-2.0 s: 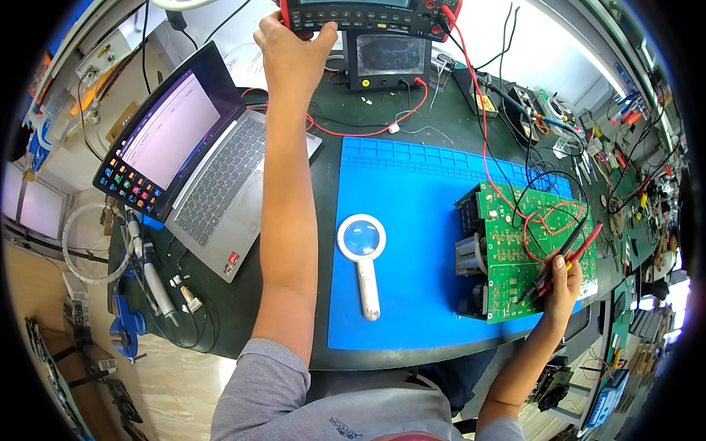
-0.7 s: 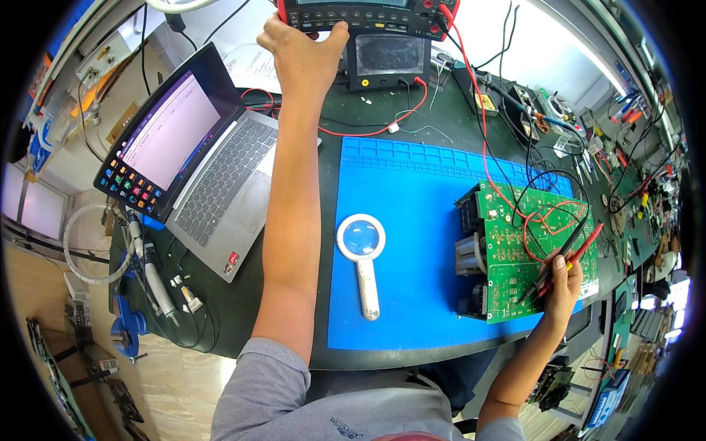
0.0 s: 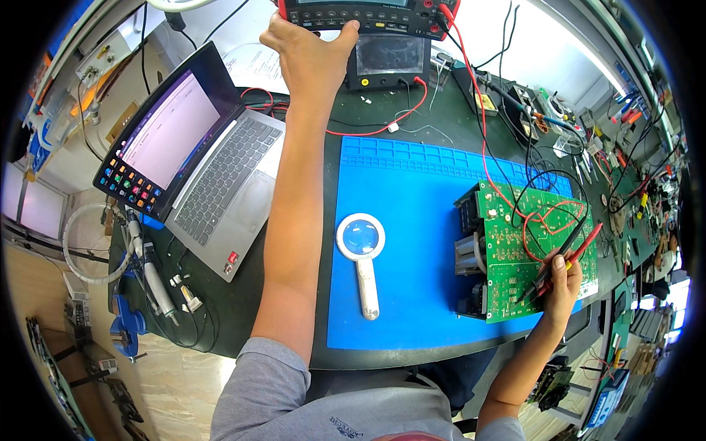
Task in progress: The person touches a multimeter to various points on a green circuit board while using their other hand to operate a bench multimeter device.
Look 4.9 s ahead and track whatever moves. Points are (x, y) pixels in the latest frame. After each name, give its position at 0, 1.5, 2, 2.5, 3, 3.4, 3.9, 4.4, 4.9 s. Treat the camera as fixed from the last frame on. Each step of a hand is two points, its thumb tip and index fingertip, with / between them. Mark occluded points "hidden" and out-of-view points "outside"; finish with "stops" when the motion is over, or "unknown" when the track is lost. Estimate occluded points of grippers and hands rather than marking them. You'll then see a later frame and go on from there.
left hand: (360, 31)/(285, 19) (297, 22)/(284, 16) (298, 21)/(282, 16) (295, 21)/(282, 16) (297, 22)/(283, 17) (300, 27)/(283, 16) (300, 26)/(283, 17) (294, 19)/(282, 16) (296, 16)/(284, 15)

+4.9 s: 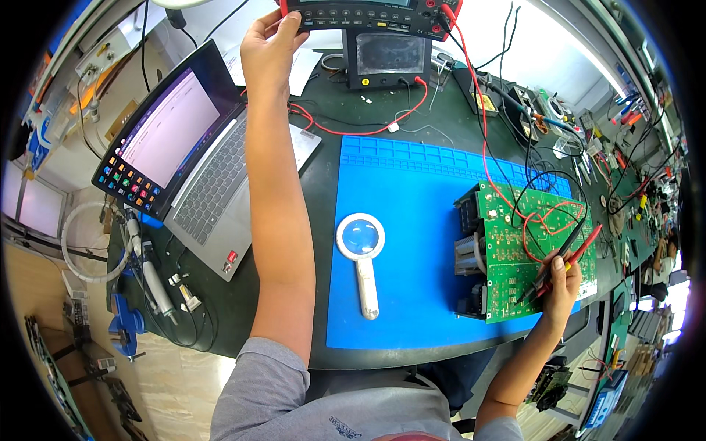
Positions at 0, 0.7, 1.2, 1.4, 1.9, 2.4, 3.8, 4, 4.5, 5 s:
red multimeter test probe: (572, 260) (573, 261) (572, 259) (572, 259) (572, 259) (572, 259) (572, 260) (573, 258) (560, 208) (514, 177)
black multimeter test probe: (555, 260) (555, 261) (554, 260) (554, 259) (554, 259) (554, 259) (555, 260) (555, 258) (543, 227) (502, 189)
left hand: (295, 14)/(283, 14) (297, 25)/(283, 15) (314, 23)/(282, 12) (306, 24)/(282, 13) (301, 23)/(284, 13) (299, 23)/(283, 13) (296, 14)/(282, 14) (295, 12)/(282, 12) (294, 17)/(280, 15) (300, 13)/(284, 13)

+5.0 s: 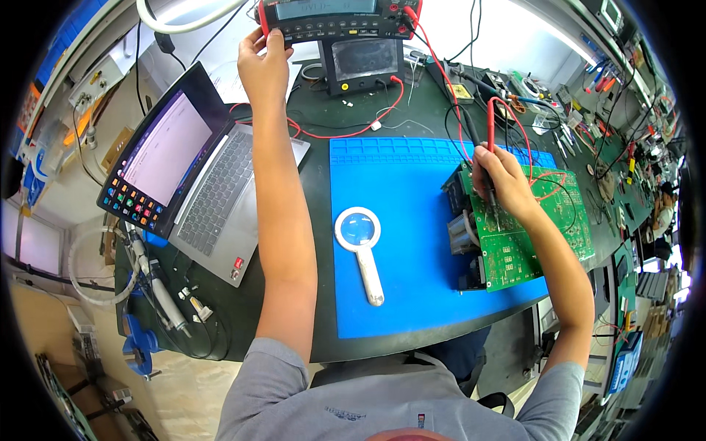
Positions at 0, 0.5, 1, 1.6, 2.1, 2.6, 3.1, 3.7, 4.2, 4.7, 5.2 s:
red multimeter test probe: (491, 152) (460, 144) (463, 146) (463, 147) (459, 149) (459, 150) stops
black multimeter test probe: (482, 165) (450, 155) stops
left hand: (277, 29)/(262, 31) (332, 37)/(260, 32) (333, 39)/(264, 34) (332, 38)/(263, 35) (338, 39)/(250, 35) (365, 37)/(369, 41) (364, 34)/(366, 37) stops
right hand: (477, 147)/(476, 166) (446, 145)/(449, 162) (447, 149)/(452, 167) (447, 148)/(449, 165) (444, 151)/(445, 166) (444, 151)/(445, 164) (445, 152)/(448, 166) stops

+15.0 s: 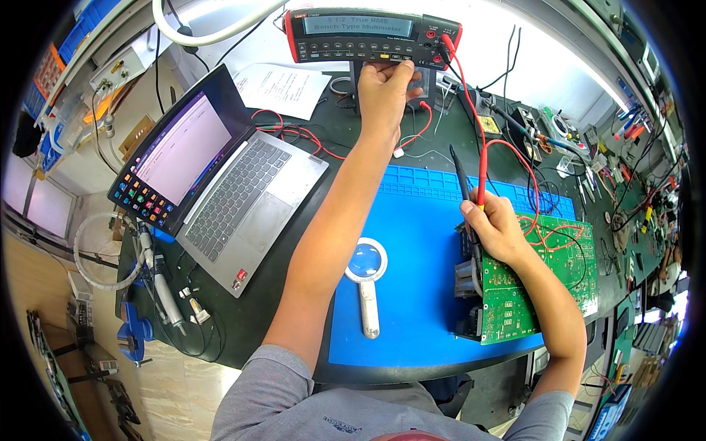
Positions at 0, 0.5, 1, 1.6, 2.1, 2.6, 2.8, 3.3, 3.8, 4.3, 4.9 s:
red multimeter test probe: (481, 201) (481, 201) (481, 201) (487, 197) (499, 191) (497, 192) (496, 192) (496, 193) (498, 193) (510, 190) (526, 209)
black multimeter test probe: (468, 204) (467, 204) (468, 204) (474, 201) (484, 202) (482, 203) (481, 203) (482, 203) (482, 205) (498, 184) (483, 190)
left hand: (410, 62)/(402, 62) (410, 63)/(402, 61) (411, 62)/(402, 61) (434, 76)/(431, 81) (456, 143)/(437, 146) (314, 47)/(290, 45) (317, 47)/(289, 46) (323, 47)/(285, 46) (478, 176)/(451, 157) (494, 231)/(475, 198) (476, 210)/(466, 206)
right hand: (462, 205)/(464, 212) (461, 205)/(465, 211) (462, 205)/(465, 211) (469, 199)/(469, 210) (480, 188)/(480, 201) (477, 190)/(476, 202) (477, 190)/(477, 202) (476, 192)/(476, 204) (479, 190)/(476, 200) (495, 183)/(492, 192) (535, 187)/(505, 211)

